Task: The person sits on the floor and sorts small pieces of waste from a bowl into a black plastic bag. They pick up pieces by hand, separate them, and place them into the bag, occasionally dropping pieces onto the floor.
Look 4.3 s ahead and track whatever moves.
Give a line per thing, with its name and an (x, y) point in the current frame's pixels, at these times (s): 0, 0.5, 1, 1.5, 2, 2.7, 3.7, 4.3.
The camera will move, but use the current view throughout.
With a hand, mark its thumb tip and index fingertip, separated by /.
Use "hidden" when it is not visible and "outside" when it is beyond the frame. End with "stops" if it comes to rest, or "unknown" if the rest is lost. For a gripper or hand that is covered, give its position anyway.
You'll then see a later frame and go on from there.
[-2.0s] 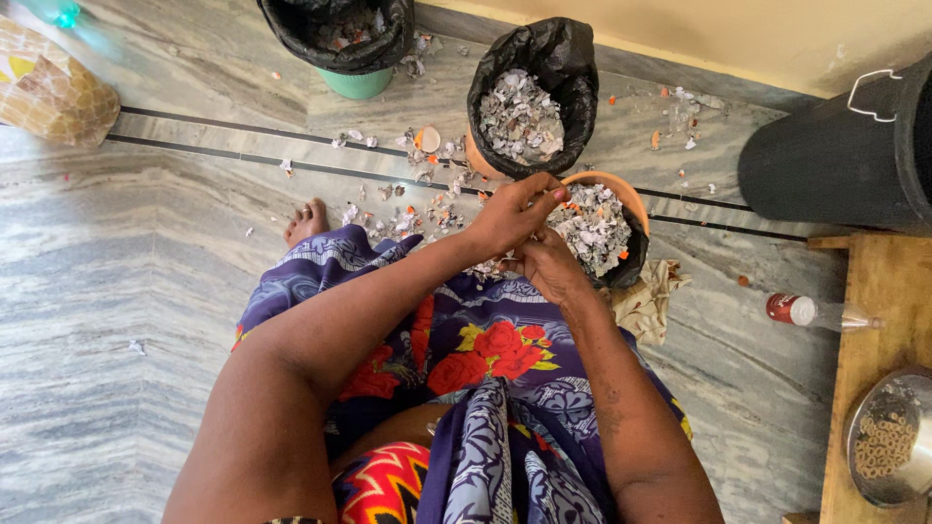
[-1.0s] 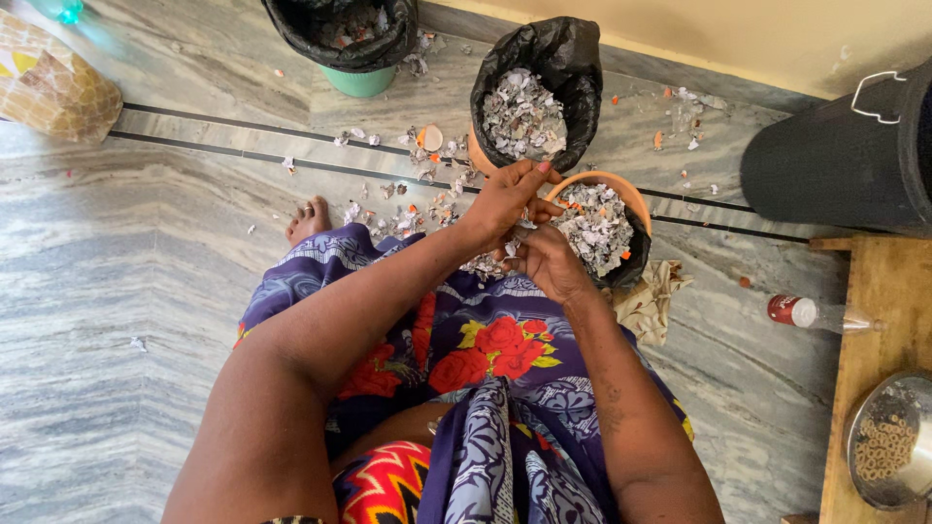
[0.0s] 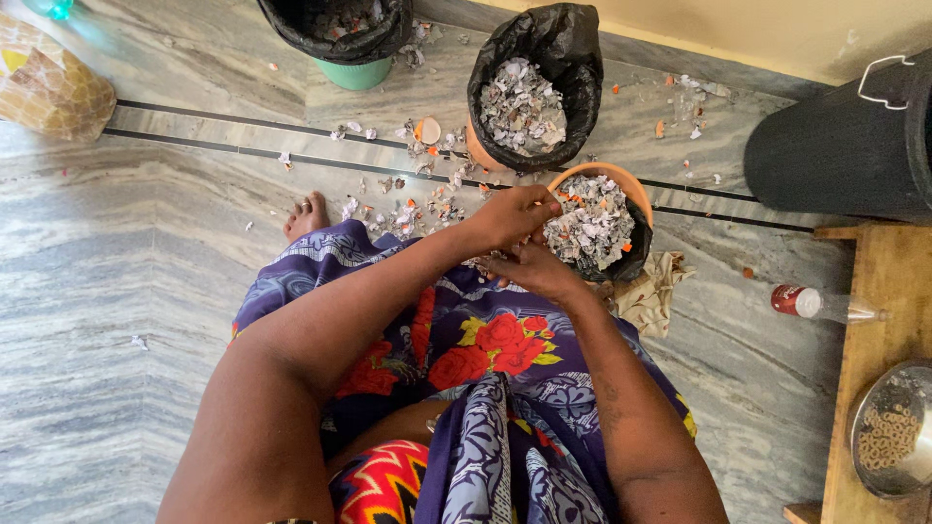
left hand: (558, 209)/(553, 215) (553, 199)/(558, 213) (551, 221)/(553, 223) (536, 229)/(550, 230) (534, 175)/(548, 173) (535, 169)/(552, 178) (550, 184)/(548, 190) (532, 180)/(531, 170)
right hand: (485, 264)/(481, 258) (486, 258)/(482, 260) (482, 272)/(487, 250) (481, 280)/(480, 269) (516, 226)/(512, 230) (529, 215)/(530, 193) (616, 202)/(617, 186) (533, 223)/(527, 219)

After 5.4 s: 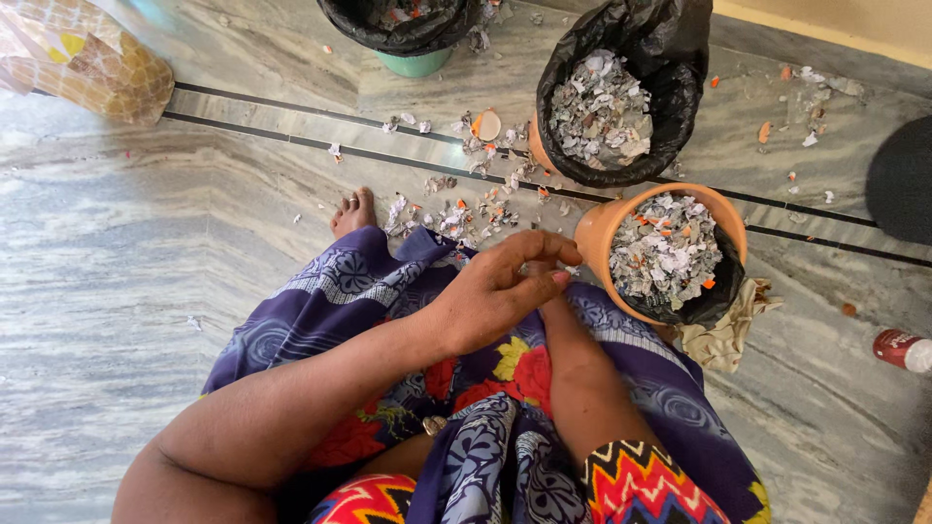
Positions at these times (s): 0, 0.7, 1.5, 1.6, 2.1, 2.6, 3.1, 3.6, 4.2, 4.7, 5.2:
handful of paper scraps: hidden (572, 232) (597, 275) (601, 277) (610, 271) hidden hidden hidden hidden hidden hidden
left hand: (562, 280)/(577, 258) (557, 212)/(556, 204) (590, 246)/(597, 236) (593, 253)/(599, 239) (595, 256)/(596, 240) (614, 278)/(611, 259) (619, 300)/(629, 270) (626, 293)/(623, 269) (636, 293)/(626, 279) (623, 275)/(619, 269) (626, 282)/(623, 275)
right hand: (519, 244)/(529, 224) (554, 240)/(563, 214) (579, 297)/(587, 258) (586, 300)/(592, 258) (626, 297)/(629, 264) (658, 304)/(649, 274) (682, 311)/(677, 271) (637, 305)/(621, 278) (641, 306)/(638, 277) (647, 307)/(645, 274) (631, 302)/(622, 282)

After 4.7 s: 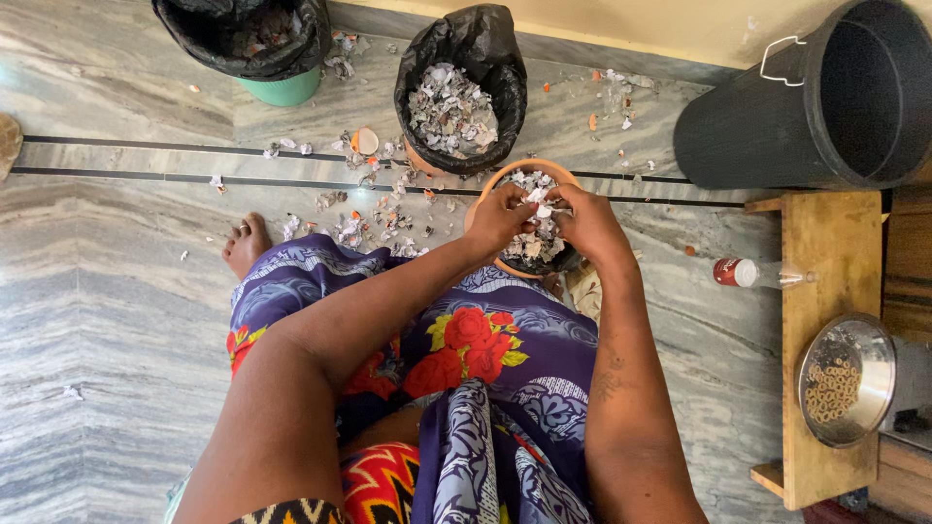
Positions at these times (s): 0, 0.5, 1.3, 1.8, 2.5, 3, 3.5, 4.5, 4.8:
crumpled white paper scrap: (542, 204) (539, 202) (544, 211) (541, 224) (538, 223) hidden hidden hidden hidden
left hand: (535, 205)/(531, 203) (538, 210)/(534, 207) (541, 220)/(540, 209) (539, 249)/(533, 237) (527, 227)/(527, 222) (503, 213)/(483, 218) (447, 205)/(442, 201) (452, 182)/(445, 161) (454, 183)/(445, 172)
right hand: (557, 217)/(550, 194) (546, 209)/(537, 198) (551, 211)/(552, 199) (547, 216)/(547, 208) (547, 215)/(536, 213) (546, 216)/(549, 210) (477, 245)/(473, 240) (435, 265)/(436, 232) (458, 288)/(458, 282)

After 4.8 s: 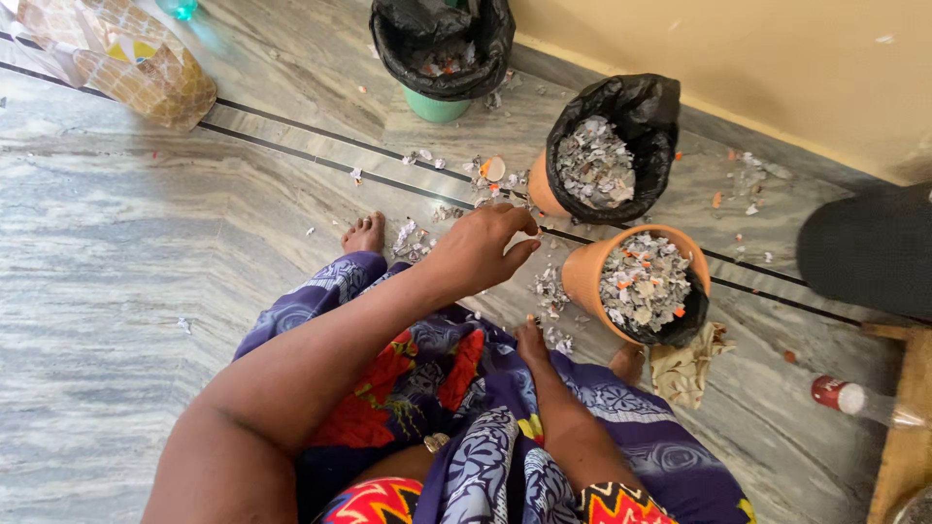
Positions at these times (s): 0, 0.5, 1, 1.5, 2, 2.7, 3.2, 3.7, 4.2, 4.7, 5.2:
orange bin of paper scraps with exposed rim: (639, 284) (639, 284) (639, 284) (639, 284) (639, 284) (639, 284) (639, 284) (639, 284) (583, 302) (554, 321) (554, 321)
handful of paper scraps: hidden (557, 295) (608, 272) (607, 271) hidden hidden hidden hidden hidden hidden hidden
left hand: (534, 246)/(529, 232) (559, 257)/(557, 250) (590, 285)/(600, 257) (594, 271)/(597, 261) (601, 310)/(611, 274) (597, 300)/(605, 277) (606, 298)/(610, 266) (585, 269)/(592, 254) (576, 261)/(582, 248) (578, 271)/(576, 263) (587, 311)/(601, 283)
right hand: (513, 328)/(514, 322) (557, 301)/(563, 291) (606, 279)/(605, 269) (618, 278)/(613, 270) (636, 285)/(636, 274) (699, 295)/(704, 283) (641, 272)/(638, 266) (551, 295)/(557, 293) (534, 321)/(541, 316) (578, 264)/(563, 267) (617, 271)/(601, 266)

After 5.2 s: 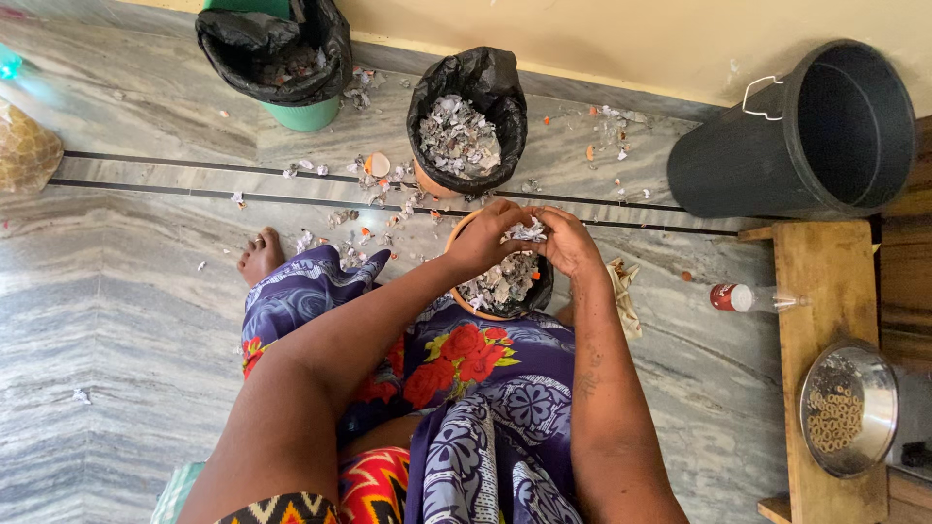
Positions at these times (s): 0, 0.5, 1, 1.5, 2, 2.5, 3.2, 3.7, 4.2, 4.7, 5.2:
left hand: (525, 248)/(530, 220) (520, 217)/(517, 211) (511, 210)/(511, 204) (520, 227)/(512, 212) (518, 228)/(514, 213) (518, 224)/(517, 208) (525, 244)/(528, 230) (511, 244)/(527, 235) (519, 246)/(521, 240) (522, 251)/(523, 248) (480, 274)/(495, 268)
right hand: (541, 211)/(526, 211) (539, 209)/(526, 213) (534, 221)/(526, 215) (530, 214)/(523, 214) (529, 214)/(524, 216) (529, 212)/(524, 215) (524, 216)/(521, 222) (524, 222)/(520, 222) (523, 227)/(521, 225) (526, 216)/(518, 219) (490, 260)/(491, 258)

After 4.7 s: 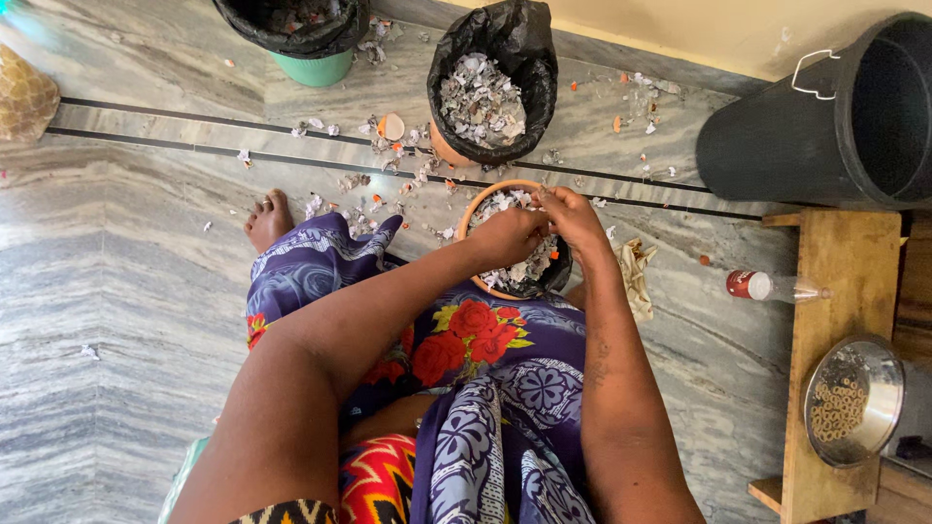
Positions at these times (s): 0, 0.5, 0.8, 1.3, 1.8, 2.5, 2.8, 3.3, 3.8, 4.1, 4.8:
orange bin of paper scraps with exposed rim: (515, 245) (515, 245) (526, 239) (523, 237) (534, 233) (576, 199) (597, 193) stops
left hand: (539, 235)/(540, 232) (492, 256)/(508, 249) (489, 247)/(491, 236) (486, 253)/(488, 244) (497, 255)/(491, 239) (502, 251)/(492, 231) (497, 246)/(485, 225) (507, 245)/(494, 220) (512, 245)/(497, 219) (508, 238)/(489, 210) (495, 226)/(478, 207)
right hand: (545, 197)/(536, 200) (503, 241)/(504, 238) (476, 262)/(491, 259) (470, 283)/(473, 268) (484, 269)/(498, 266) (552, 239)/(556, 235) (537, 228)/(548, 214) (528, 284)/(532, 283) (468, 274)/(466, 280) (514, 253)/(532, 245) (448, 226)/(461, 216)

